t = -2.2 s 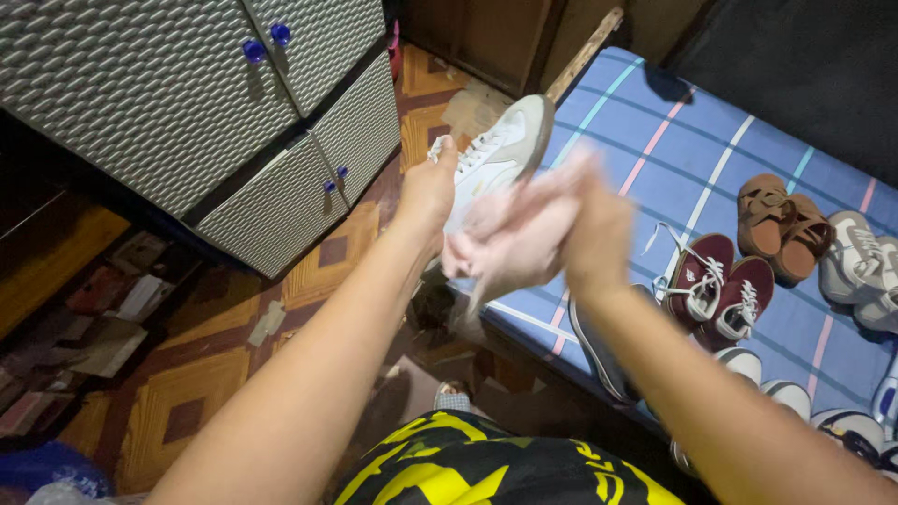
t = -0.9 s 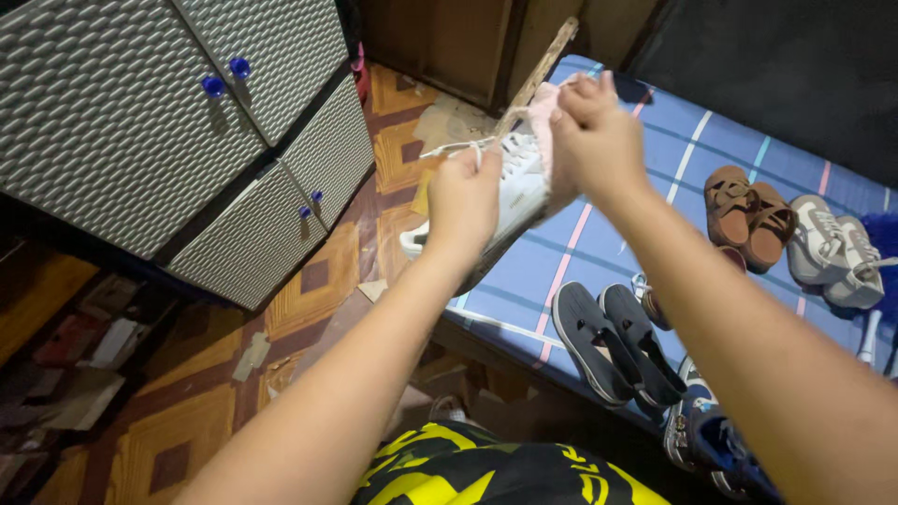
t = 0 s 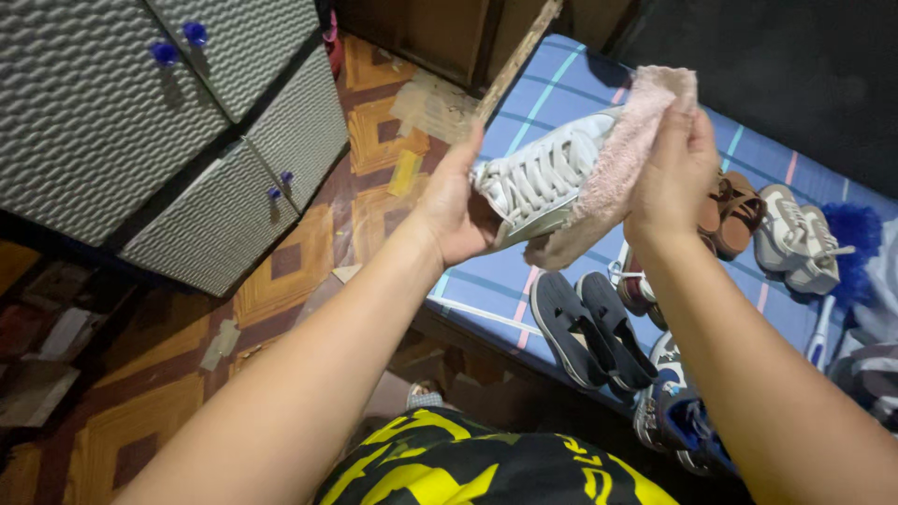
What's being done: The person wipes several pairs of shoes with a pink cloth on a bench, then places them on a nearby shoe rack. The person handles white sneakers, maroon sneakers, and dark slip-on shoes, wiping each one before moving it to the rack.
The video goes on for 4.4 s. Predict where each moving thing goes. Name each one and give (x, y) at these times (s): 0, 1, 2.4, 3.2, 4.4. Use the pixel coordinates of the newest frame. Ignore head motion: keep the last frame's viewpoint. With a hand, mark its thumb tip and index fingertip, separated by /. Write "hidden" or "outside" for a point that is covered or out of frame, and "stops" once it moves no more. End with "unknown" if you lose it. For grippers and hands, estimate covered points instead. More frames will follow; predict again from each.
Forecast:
white sneaker with gum sole: (540, 180) (523, 173) (497, 184) (480, 196) (477, 197)
pink cloth: (620, 161) (603, 126) (554, 121) (541, 158) (530, 175)
left hand: (471, 123)/(533, 160) (477, 93)/(592, 117) (550, 140)/(593, 177) (552, 162)/(576, 182) (543, 166)/(565, 228)
right hand: (684, 97)/(657, 93) (553, 143)/(535, 136) (567, 112)/(538, 116) (567, 152)/(536, 148) (543, 138)/(491, 167)

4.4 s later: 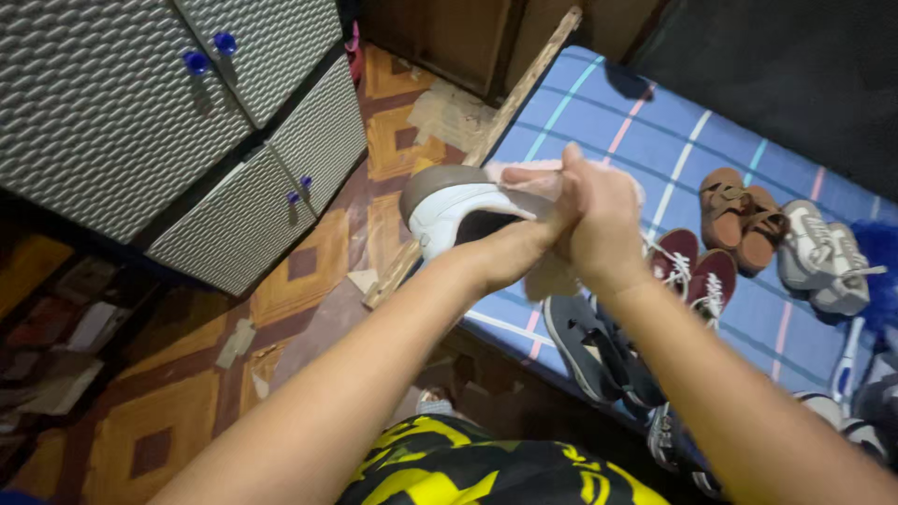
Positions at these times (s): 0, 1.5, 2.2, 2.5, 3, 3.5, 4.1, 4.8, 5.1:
white sneaker with gum sole: (498, 208) (496, 212) (471, 237) (488, 214) (495, 207) (566, 127) (516, 128) (501, 94) (524, 98)
pink cloth: (554, 189) (589, 209) (555, 201) (571, 204) (590, 203) (573, 191) (540, 164) (561, 146) (533, 211)
left hand: (567, 181)/(583, 243) (595, 327)/(591, 282) (578, 361)/(580, 271) (571, 340)/(581, 269) (574, 289)/(590, 221) (471, 90)/(564, 98) (460, 115)/(519, 93) (448, 89)/(485, 56) (566, 99)/(556, 143)
right hand: (569, 155)/(515, 180) (535, 198)/(504, 185) (428, 240)/(382, 208) (545, 188)/(518, 165) (586, 148)/(570, 158) (583, 168)/(637, 133) (546, 135)/(560, 83) (537, 171)/(568, 114) (553, 159)/(557, 129)

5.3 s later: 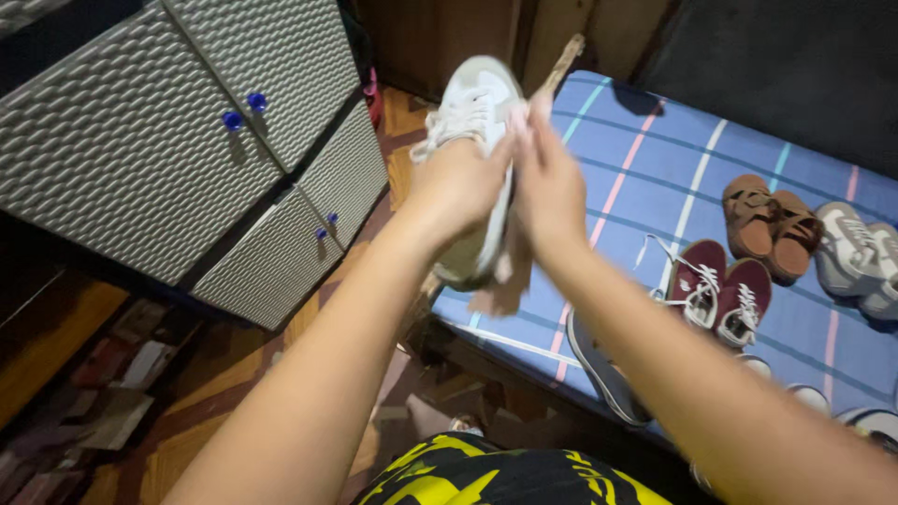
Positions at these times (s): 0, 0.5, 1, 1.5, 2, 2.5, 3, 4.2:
white sneaker with gum sole: (474, 140) (422, 151) (432, 166) (460, 161) (439, 213) (449, 235) (509, 215) (658, 256)
pink cloth: (514, 224) (457, 146) (470, 136) (514, 173) (515, 231) (526, 243) (576, 204) (705, 289)
left hand: (509, 128)/(487, 168) (395, 116)/(448, 125) (393, 130)/(449, 129) (438, 103)/(462, 146) (454, 142)/(478, 166) (472, 152)/(489, 189) (499, 147)/(523, 179) (695, 333)/(682, 290)
right hand: (527, 127)/(539, 94) (470, 198)/(448, 140) (465, 175)/(462, 119) (535, 162)/(525, 146) (472, 164)/(478, 159) (483, 164)/(485, 163) (518, 183)/(523, 198) (730, 256)/(724, 256)

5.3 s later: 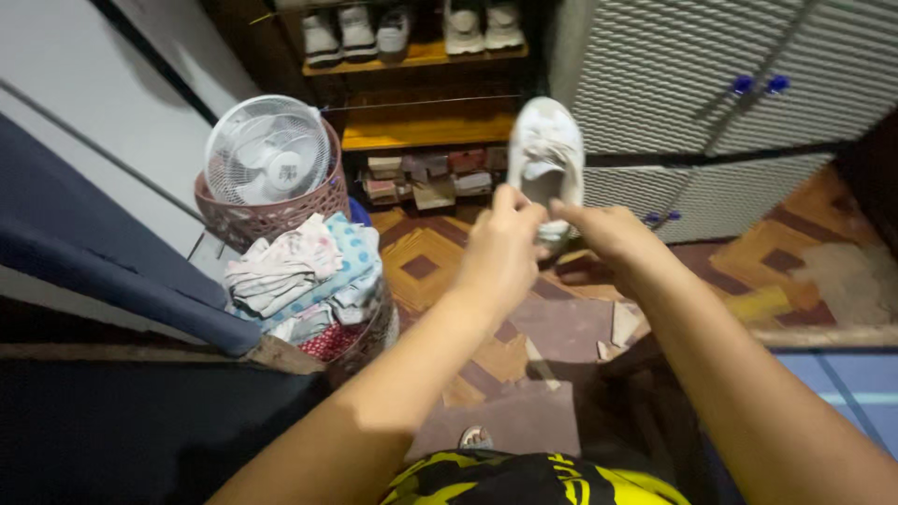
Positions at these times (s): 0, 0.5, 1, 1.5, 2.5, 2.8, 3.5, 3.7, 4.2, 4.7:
white sneaker with gum sole: (546, 166) (423, 85) (379, 26) (382, 14) outside outside (379, 3) outside outside hidden
left hand: (536, 248)/(545, 218) (430, 136)/(403, 93) (341, 55)/(327, 46) (344, 37)/(325, 8) (352, 8)/(353, 12) (350, 5)/(349, 9) (353, 42)/outside (364, 50)/(364, 3) (457, 89)/(462, 88) (735, 178)/(756, 228)
right hand: (557, 210)/(556, 234) (451, 114)/(446, 133) (396, 33)/(392, 62) (398, 28)/(395, 47) (388, 5)/(394, 21) outside/(395, 11) (404, 15)/(404, 33) (414, 15)/(417, 45) (482, 27)/(476, 42) (744, 200)/(743, 194)

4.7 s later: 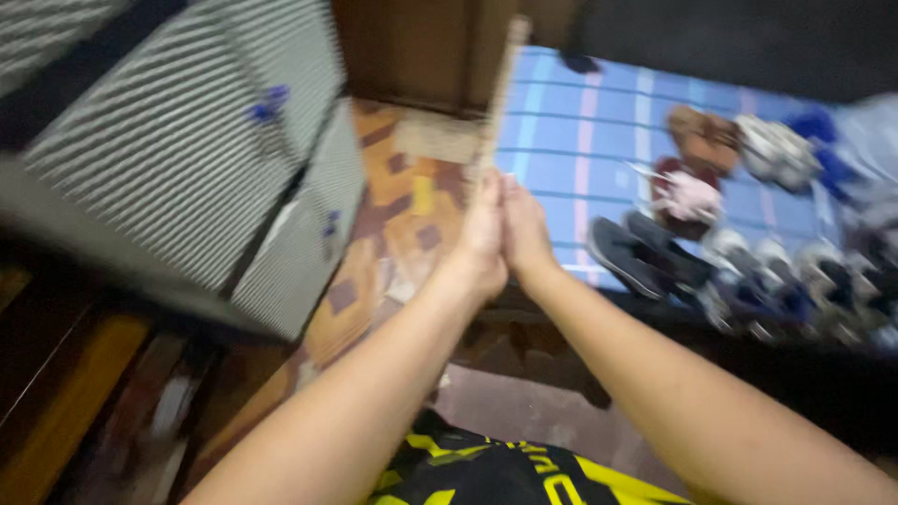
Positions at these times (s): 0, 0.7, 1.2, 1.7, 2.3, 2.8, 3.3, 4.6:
pink cloth: (690, 194) (690, 194) (690, 194) (706, 196) (805, 118) (763, 166) (741, 182) (727, 190)
left hand: (494, 180)/(527, 184) (688, 213)/(680, 207) (735, 189)/(711, 211) (722, 203)/(706, 216) (639, 190)/(670, 232) (715, 153)/(701, 158) (677, 162)/(657, 151) (773, 207)/(751, 198)
right hand: (515, 183)/(490, 179) (763, 219)/(736, 220) (736, 243)/(729, 255) (708, 223)/(707, 208) (820, 112)/(829, 98) (827, 168)/(786, 200) (797, 175)/(782, 181) (739, 177)/(710, 192)

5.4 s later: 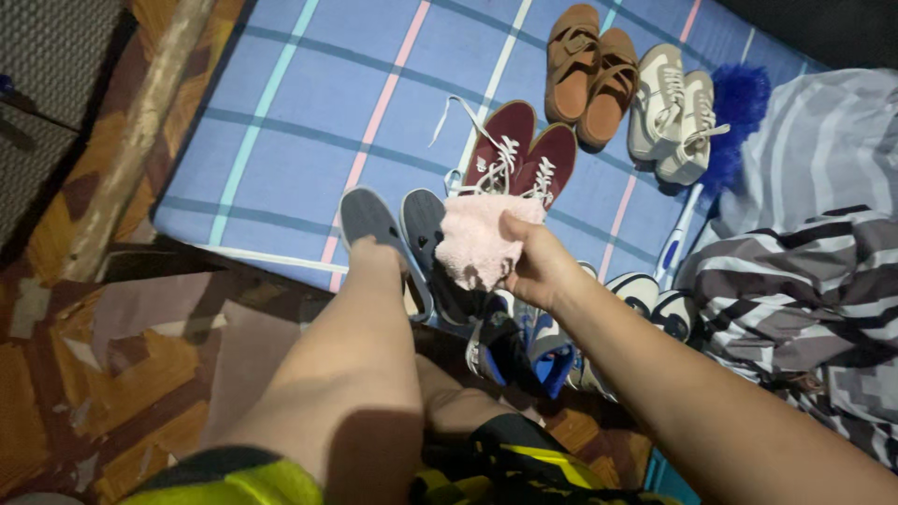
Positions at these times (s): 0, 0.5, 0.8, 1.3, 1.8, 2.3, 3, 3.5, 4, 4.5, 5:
pink cloth: (484, 238) (512, 101) (696, 6) (722, 1) (470, 118) outside (340, 105) hidden (136, 495) (784, 260) (707, 257)
dark slip-on shoe: (382, 250) (374, 144) (392, 288) hidden hidden hidden hidden hidden hidden hidden outside
left hand: (373, 231)/(383, 232) (341, 135)/(351, 146) (398, 87)/(441, 140) (266, 118)/(502, 115) unknown
right hand: (504, 217)/(483, 218) (510, 109)/(493, 89) outside (597, 78)/outside (479, 234)/(440, 82) (508, 110)/outside (362, 276)/(270, 58) outside outside unknown

